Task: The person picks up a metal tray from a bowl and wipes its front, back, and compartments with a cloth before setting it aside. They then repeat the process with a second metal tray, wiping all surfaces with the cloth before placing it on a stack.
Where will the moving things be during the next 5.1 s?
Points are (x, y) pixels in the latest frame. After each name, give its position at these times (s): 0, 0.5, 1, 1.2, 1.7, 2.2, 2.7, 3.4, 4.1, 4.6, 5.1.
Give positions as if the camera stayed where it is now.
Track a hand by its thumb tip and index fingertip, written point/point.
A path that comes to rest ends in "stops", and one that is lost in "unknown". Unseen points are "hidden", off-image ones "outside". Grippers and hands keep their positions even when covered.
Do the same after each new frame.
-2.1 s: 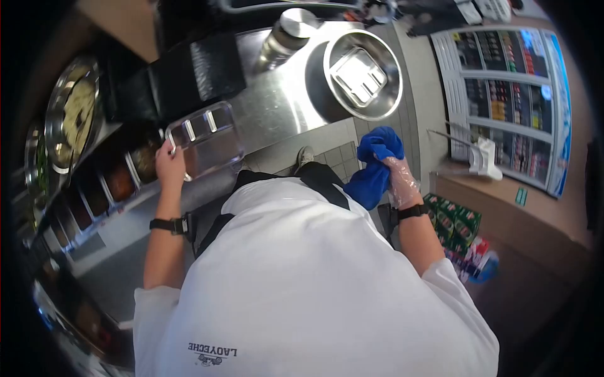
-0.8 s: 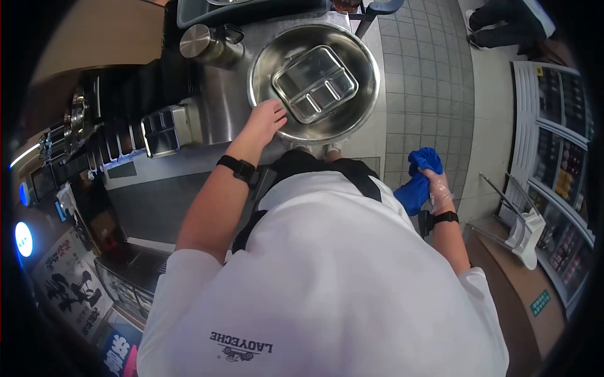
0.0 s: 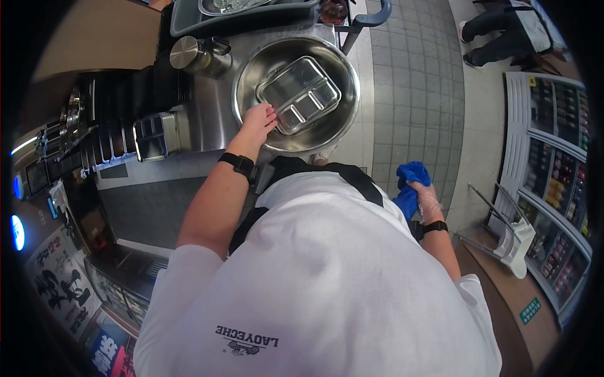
metal compartment tray: (298, 95) (298, 96) (299, 93) (298, 93) (330, 98) (278, 174) (189, 171) (116, 198) (224, 220) (196, 202) (163, 222)
blue cloth: (410, 187) (412, 181) (413, 179) (413, 180) (414, 171) (363, 167) (227, 215) (180, 242) (200, 217) (197, 229) (147, 214)
left hand: (268, 104)/(270, 105) (267, 103)/(268, 104) (270, 93)/(272, 93) (271, 94)/(273, 92) (288, 124)/(292, 125) (243, 209)/(242, 218) (131, 229)/(92, 220) (112, 211)/(125, 201) (202, 214)/(195, 194) (170, 202)/(180, 198) (142, 214)/(150, 211)
right hand: (408, 181)/(409, 170) (411, 178)/(412, 167) (409, 178)/(410, 167) (410, 177)/(411, 166) (420, 161)/(415, 148) (356, 174)/(345, 133) (218, 210)/(220, 177) (169, 237)/(167, 208) (245, 238)/(192, 226) (233, 231)/(190, 226) (166, 216)/(134, 205)

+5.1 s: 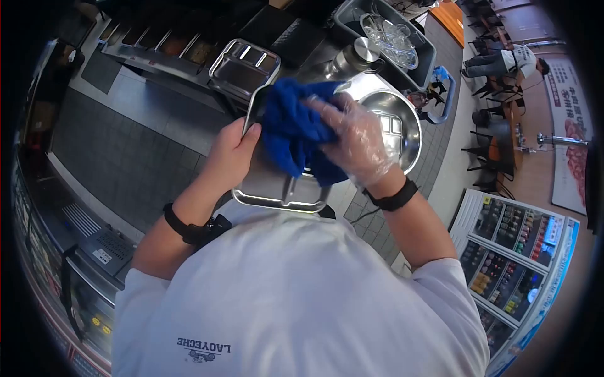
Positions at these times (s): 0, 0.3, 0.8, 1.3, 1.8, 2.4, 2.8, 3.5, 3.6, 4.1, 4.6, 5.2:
metal compartment tray: (291, 151) (260, 148) (276, 161) (323, 193) (348, 236) (322, 246) (265, 234) (242, 182) (236, 183) (287, 205) (305, 217) (255, 212)
blue cloth: (297, 127) (261, 137) (279, 135) (299, 233) (362, 272) (340, 257) (288, 224) (223, 215) (266, 209) (286, 259) (287, 265) (265, 244)
left hand: (256, 122)/(259, 128) (230, 118)/(237, 125) (251, 115)/(255, 130) (310, 160)/(309, 167) (355, 224)/(345, 218) (326, 231)/(317, 222) (250, 202)/(245, 200) (210, 161)/(214, 166) (209, 155)/(217, 156) (262, 187)/(267, 182) (279, 209)/(278, 199) (217, 191)/(227, 199)
right hand: (323, 147)/(306, 106) (286, 167)/(264, 128) (290, 170)/(290, 124) (314, 263)/(309, 233) (362, 281)/(371, 269) (345, 269)/(354, 252) (301, 243)/(306, 218) (240, 239)/(235, 208) (271, 237)/(283, 206) (291, 275)/(296, 252) (300, 281)/(298, 257) (283, 268)/(285, 238)

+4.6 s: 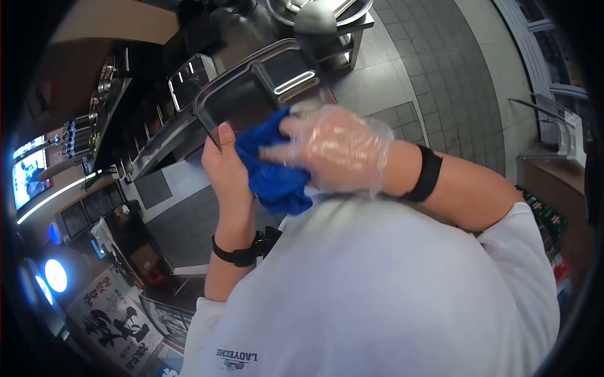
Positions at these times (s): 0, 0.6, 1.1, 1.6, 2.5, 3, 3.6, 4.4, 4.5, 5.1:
metal compartment tray: (267, 108) (224, 146) (208, 168) (220, 167) (320, 145) (343, 224) (260, 114) (220, 163) (206, 153) (229, 117)
blue cloth: (274, 162) (250, 162) (217, 207) (267, 188) (414, 176) (444, 223) (328, 147) (185, 136) (209, 184) (232, 137)
left hand: (220, 125)/(230, 119) (186, 158)/(204, 157) (179, 179)/(194, 176) (191, 176)/(209, 180) (266, 183)/(276, 162) (341, 191)/(362, 196) (249, 189)/(232, 150) (176, 152)/(211, 142) (169, 147)/(202, 141) (178, 111)/(220, 101)
right hand: (318, 170)/(273, 146) (288, 171)/(252, 140) (246, 218)/(208, 194) (291, 198)/(265, 163) (418, 209)/(422, 172) (429, 231)/(466, 232) (324, 132)/(314, 103) (216, 156)/(176, 120) (244, 201)/(198, 179) (273, 135)/(225, 115)

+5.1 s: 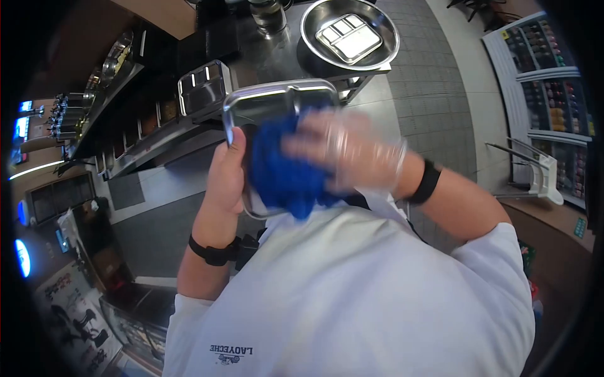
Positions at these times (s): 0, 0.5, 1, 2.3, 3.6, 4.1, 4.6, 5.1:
metal compartment tray: (283, 143) (349, 98) (352, 67) (285, 102) (216, 183) (363, 199) (421, 244) (386, 252)
blue cloth: (288, 165) (370, 61) (390, 128) (317, 150) (280, 231) (380, 263) (433, 241) (414, 233)
left hand: (231, 124)/(270, 124) (312, 53)/(327, 72) (319, 37)/(328, 56) (248, 127)/(265, 121) (166, 210)/(188, 177) (308, 225)/(330, 192) (406, 268)/(398, 252) (364, 256)/(365, 265)
right hand: (323, 170)/(291, 143) (379, 88)/(370, 45) (407, 141)/(396, 107) (351, 147)/(338, 106) (311, 239)/(286, 222) (388, 271)/(394, 259) (433, 250)/(447, 229) (424, 233)/(432, 209)

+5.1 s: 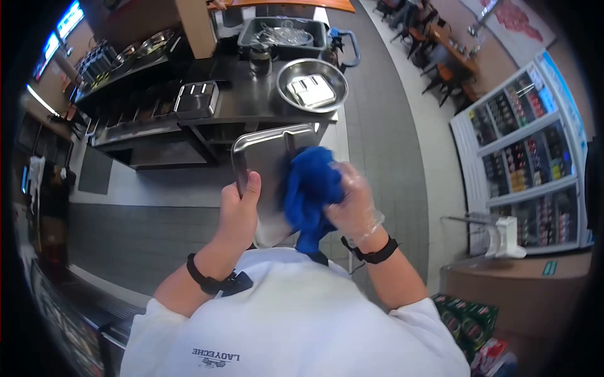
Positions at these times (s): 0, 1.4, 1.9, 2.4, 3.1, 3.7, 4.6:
metal compartment tray: (276, 181) (203, 105) (245, 86) (315, 78) (298, 52) (219, 47) (250, 59)
blue cloth: (311, 193) (216, 132) (269, 95) (327, 95) (325, 67) (231, 65) (258, 87)
left hand: (253, 168)/(258, 196) (193, 106)/(198, 128) (235, 79)/(233, 101) (303, 67)/(301, 86) (286, 50)/(280, 58) (206, 51)/(205, 65) (235, 60)/(228, 80)
right hand: (324, 201)/(326, 166) (226, 145)/(222, 115) (279, 105)/(277, 80) (338, 106)/(340, 81) (336, 90)/(335, 60) (237, 77)/(234, 54) (269, 98)/(273, 71)

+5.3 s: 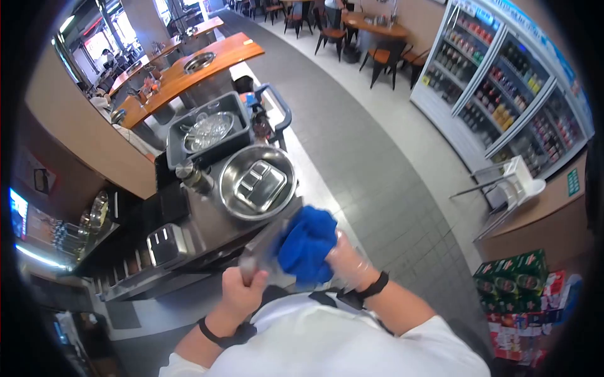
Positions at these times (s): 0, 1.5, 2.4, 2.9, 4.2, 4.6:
metal compartment tray: (269, 243) (172, 282) (156, 298) (193, 271) (202, 283) (161, 301)
blue cloth: (309, 245) (166, 263) (161, 284) (223, 263) (229, 304) (174, 295)
left hand: (260, 262)/(258, 271) (150, 286)/(177, 277) (134, 312)/(161, 283) (168, 280)/(185, 271) (178, 299)/(186, 289) (134, 313)/(152, 307)
right hand: (309, 248)/(303, 229) (183, 280)/(157, 251) (171, 291)/(151, 269) (237, 281)/(219, 254) (261, 309)/(222, 300) (191, 310)/(162, 280)

